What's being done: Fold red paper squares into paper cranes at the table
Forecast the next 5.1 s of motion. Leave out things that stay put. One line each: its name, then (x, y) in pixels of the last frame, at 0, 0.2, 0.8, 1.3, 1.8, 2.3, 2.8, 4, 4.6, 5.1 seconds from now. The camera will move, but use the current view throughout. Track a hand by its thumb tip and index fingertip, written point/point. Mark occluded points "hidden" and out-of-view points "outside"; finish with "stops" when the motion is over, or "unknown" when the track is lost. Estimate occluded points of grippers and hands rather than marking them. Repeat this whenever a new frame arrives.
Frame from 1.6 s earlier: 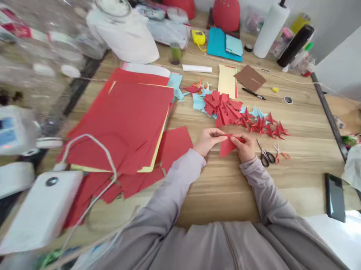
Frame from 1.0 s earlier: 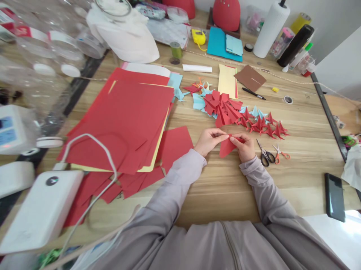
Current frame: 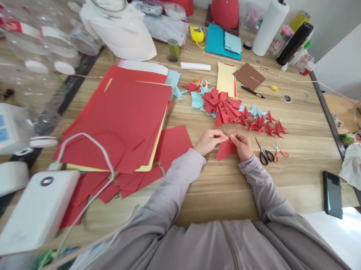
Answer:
red paper square: (227, 149) (226, 148) (225, 149) (226, 150) (224, 146) (224, 146) (224, 145) (229, 148) (231, 147) (233, 144)
left hand: (230, 138)/(226, 142) (229, 136)/(225, 141) (230, 138)/(225, 143) (231, 140)/(226, 141) (230, 137)/(227, 135) (230, 136)/(226, 133) (228, 134)/(225, 130) (230, 141)/(228, 135) (231, 142)/(228, 136) (229, 136)/(226, 130)
right hand: (230, 135)/(230, 140) (231, 134)/(230, 141) (229, 135)/(230, 141) (228, 137)/(230, 142) (225, 139)/(227, 141) (226, 140)/(229, 143) (226, 139)/(229, 142) (230, 136)/(231, 138) (238, 131)/(235, 141) (230, 134)/(231, 137)

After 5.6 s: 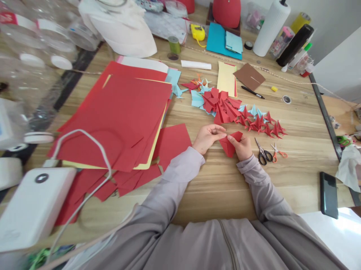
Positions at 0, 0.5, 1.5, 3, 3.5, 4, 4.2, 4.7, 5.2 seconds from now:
red paper square: (230, 144) (234, 141) (232, 131) (232, 132) (230, 126) (230, 127) (229, 129) stops
left hand: (228, 135)/(225, 131) (230, 138)/(227, 132) (227, 133)/(225, 135) (228, 138)/(226, 139) (226, 133)/(225, 132) (230, 138)/(229, 131) (229, 141)/(228, 133) stops
right hand: (228, 136)/(228, 140) (234, 132)/(234, 134) (230, 137)/(237, 126) (227, 140)/(236, 125) (230, 137)/(238, 123) (230, 135)/(240, 123) (228, 138)/(239, 122) (236, 132)/(236, 127) (229, 137)/(233, 132)

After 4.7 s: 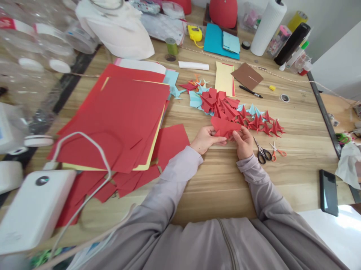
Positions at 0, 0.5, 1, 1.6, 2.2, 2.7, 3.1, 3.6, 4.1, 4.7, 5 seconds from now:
left hand: (228, 140)/(226, 132) (229, 142)/(226, 134) (229, 142)/(227, 134) (230, 143)/(227, 136) (230, 142)/(226, 136) (230, 142)/(225, 136) (229, 141)/(226, 137) (231, 144)/(226, 139) (231, 142)/(227, 132) stops
right hand: (234, 132)/(235, 126) (227, 136)/(231, 132) (229, 134)/(231, 135) (229, 133)/(233, 138) (228, 133)/(232, 138) (227, 134)/(231, 138) (224, 136)/(226, 137) (225, 136)/(226, 136) (229, 133)/(228, 131) (224, 137)/(225, 137) (229, 134)/(227, 136)

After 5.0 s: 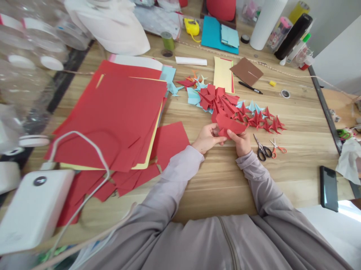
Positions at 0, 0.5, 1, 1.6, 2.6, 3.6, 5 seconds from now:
left hand: (231, 140)/(227, 131) (230, 137)/(225, 130) (229, 134)/(223, 126) (231, 137)/(227, 131) (230, 139)/(228, 129) (225, 131)/(223, 127) (228, 134)/(225, 127)
right hand: (228, 131)/(227, 134) (226, 130)/(227, 137) (224, 132)/(229, 136) (227, 133)/(230, 141) (227, 131)/(227, 134) (224, 136)/(224, 134) (223, 138)/(224, 136)

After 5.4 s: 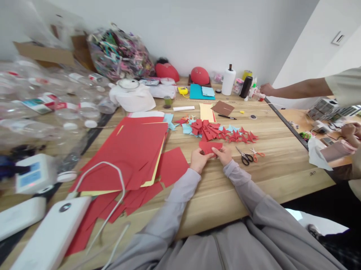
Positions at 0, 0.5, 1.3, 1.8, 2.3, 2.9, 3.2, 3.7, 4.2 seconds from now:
left hand: (216, 154)/(211, 149) (218, 156)/(213, 153) (211, 149)/(210, 149) (212, 149)/(209, 152) (209, 147)/(208, 147) (215, 152)/(211, 149) stops
right hand: (213, 147)/(213, 150) (215, 147)/(217, 153) (216, 149)/(218, 153) (211, 153)/(213, 152) (211, 154)/(213, 154) (207, 159)/(212, 160) (214, 151)/(218, 153) (215, 149)/(217, 154) (222, 144)/(222, 152)

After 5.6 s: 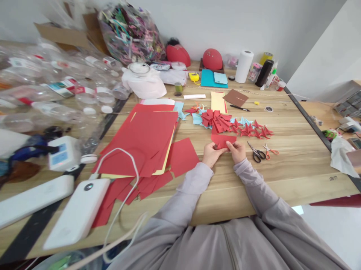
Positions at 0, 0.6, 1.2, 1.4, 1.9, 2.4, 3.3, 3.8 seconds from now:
left hand: (229, 149)/(223, 147) (224, 143)/(222, 140) (222, 143)/(219, 144) (221, 143)/(217, 144) (214, 138)/(214, 143) (221, 141)/(220, 140) (224, 147)/(226, 148) (216, 140)/(214, 139)
right hand: (227, 141)/(229, 148) (234, 138)/(231, 145) (225, 144)/(225, 145) (223, 145)/(224, 145) (219, 150)/(220, 149) (223, 146)/(224, 146) (232, 139)/(229, 145) (240, 136)/(235, 139)

